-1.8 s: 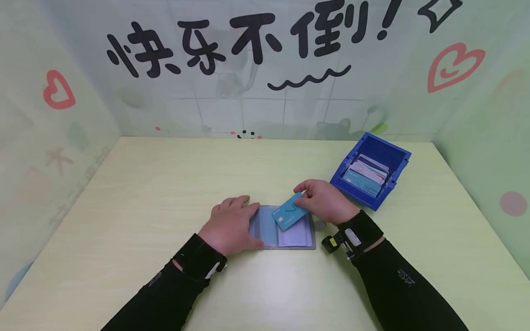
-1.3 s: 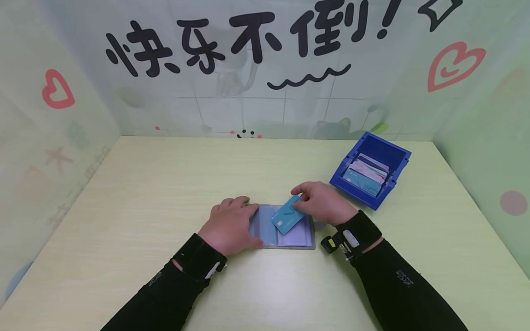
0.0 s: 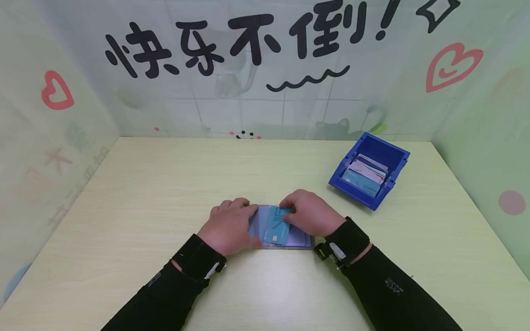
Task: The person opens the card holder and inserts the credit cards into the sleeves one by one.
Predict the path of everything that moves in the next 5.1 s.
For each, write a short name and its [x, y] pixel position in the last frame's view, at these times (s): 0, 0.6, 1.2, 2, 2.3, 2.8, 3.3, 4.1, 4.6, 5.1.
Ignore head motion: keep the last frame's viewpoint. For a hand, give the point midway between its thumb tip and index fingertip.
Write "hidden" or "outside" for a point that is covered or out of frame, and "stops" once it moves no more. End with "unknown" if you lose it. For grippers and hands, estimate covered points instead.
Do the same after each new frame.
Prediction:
teal credit card: [277, 225] [275, 223] [271, 225] [264, 225] [263, 225] [264, 230] stops
teal credit card: [361, 183] [361, 183] [361, 183] [361, 183] [361, 183] [361, 183] [361, 183] [361, 183] [361, 183] [351, 179]
left hand: [257, 223] [257, 222] [257, 223] [258, 223] [258, 223] [259, 219] [260, 210] [260, 210] unknown
right hand: [277, 211] [273, 210] [273, 210] [268, 213] [266, 215] [274, 205] [336, 172] [356, 178] stops

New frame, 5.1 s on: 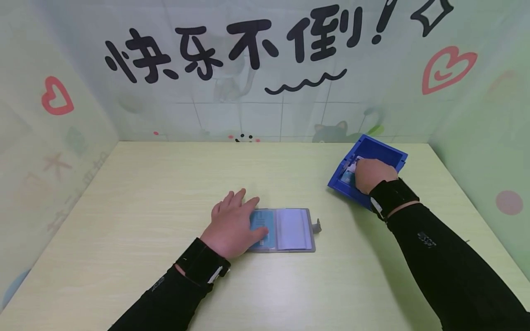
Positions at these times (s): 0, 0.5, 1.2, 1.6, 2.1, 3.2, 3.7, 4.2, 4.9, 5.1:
teal credit card: [349, 179] [351, 180] [360, 170] [327, 183] [298, 196] [276, 207] [269, 222] [272, 225] [280, 226] [280, 225]
right hand: [355, 179] [356, 177] [357, 166] [326, 173] [299, 188] [290, 201] [296, 210] stops

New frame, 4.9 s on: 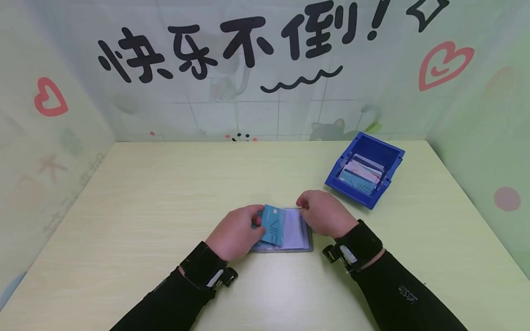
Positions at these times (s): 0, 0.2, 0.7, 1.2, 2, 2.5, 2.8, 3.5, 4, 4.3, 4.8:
teal credit card: [272, 225] [273, 224] [273, 224] [283, 227] [288, 227] [289, 228] [289, 227] [289, 226] [288, 226] [284, 224] [279, 224]
left hand: [262, 216] [261, 215] [261, 216] [269, 222] [274, 227] [275, 228] [275, 229] [257, 218] [258, 223] [258, 220] [258, 218]
right hand: [295, 207] [295, 207] [294, 207] [294, 207] [292, 205] [290, 205] [289, 204] [290, 203] [288, 200] [280, 201] [273, 204]

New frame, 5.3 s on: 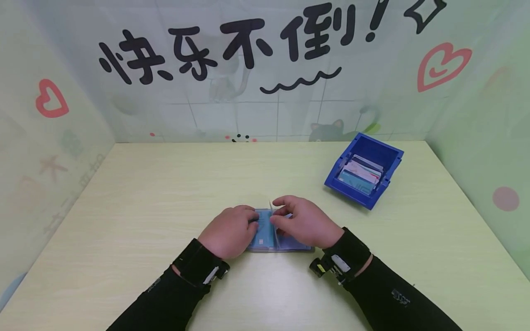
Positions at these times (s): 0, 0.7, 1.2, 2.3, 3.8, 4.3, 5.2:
teal credit card: [356, 182] [356, 182] [356, 182] [356, 182] [346, 176] [348, 172] [302, 183]
right hand: [267, 210] [267, 217] [268, 219] [349, 178] [352, 176] [349, 169] [301, 174]

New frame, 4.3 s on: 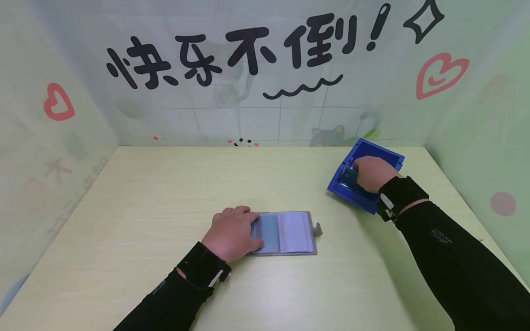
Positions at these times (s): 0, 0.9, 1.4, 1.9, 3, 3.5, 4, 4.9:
teal credit card: [350, 177] [307, 187] [294, 206] [291, 225] [281, 230] [276, 231] [276, 231] [270, 233]
right hand: [350, 173] [303, 178] [291, 196] [285, 208] [280, 214] [275, 217] [277, 219] [271, 219]

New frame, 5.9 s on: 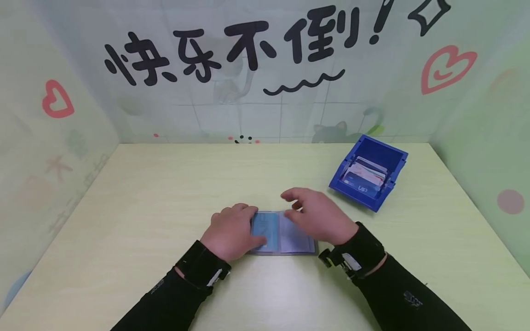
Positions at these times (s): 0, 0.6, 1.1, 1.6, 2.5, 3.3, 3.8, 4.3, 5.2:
dark blue credit card: [361, 185] [361, 185] [361, 185] [361, 185] [361, 185] [349, 180] [348, 181] [349, 181] [339, 182]
left hand: [259, 222] [259, 212] unknown
right hand: [281, 203] [339, 172] [348, 172] [351, 178] [355, 179] [353, 182] [354, 182] [352, 174] [336, 166]

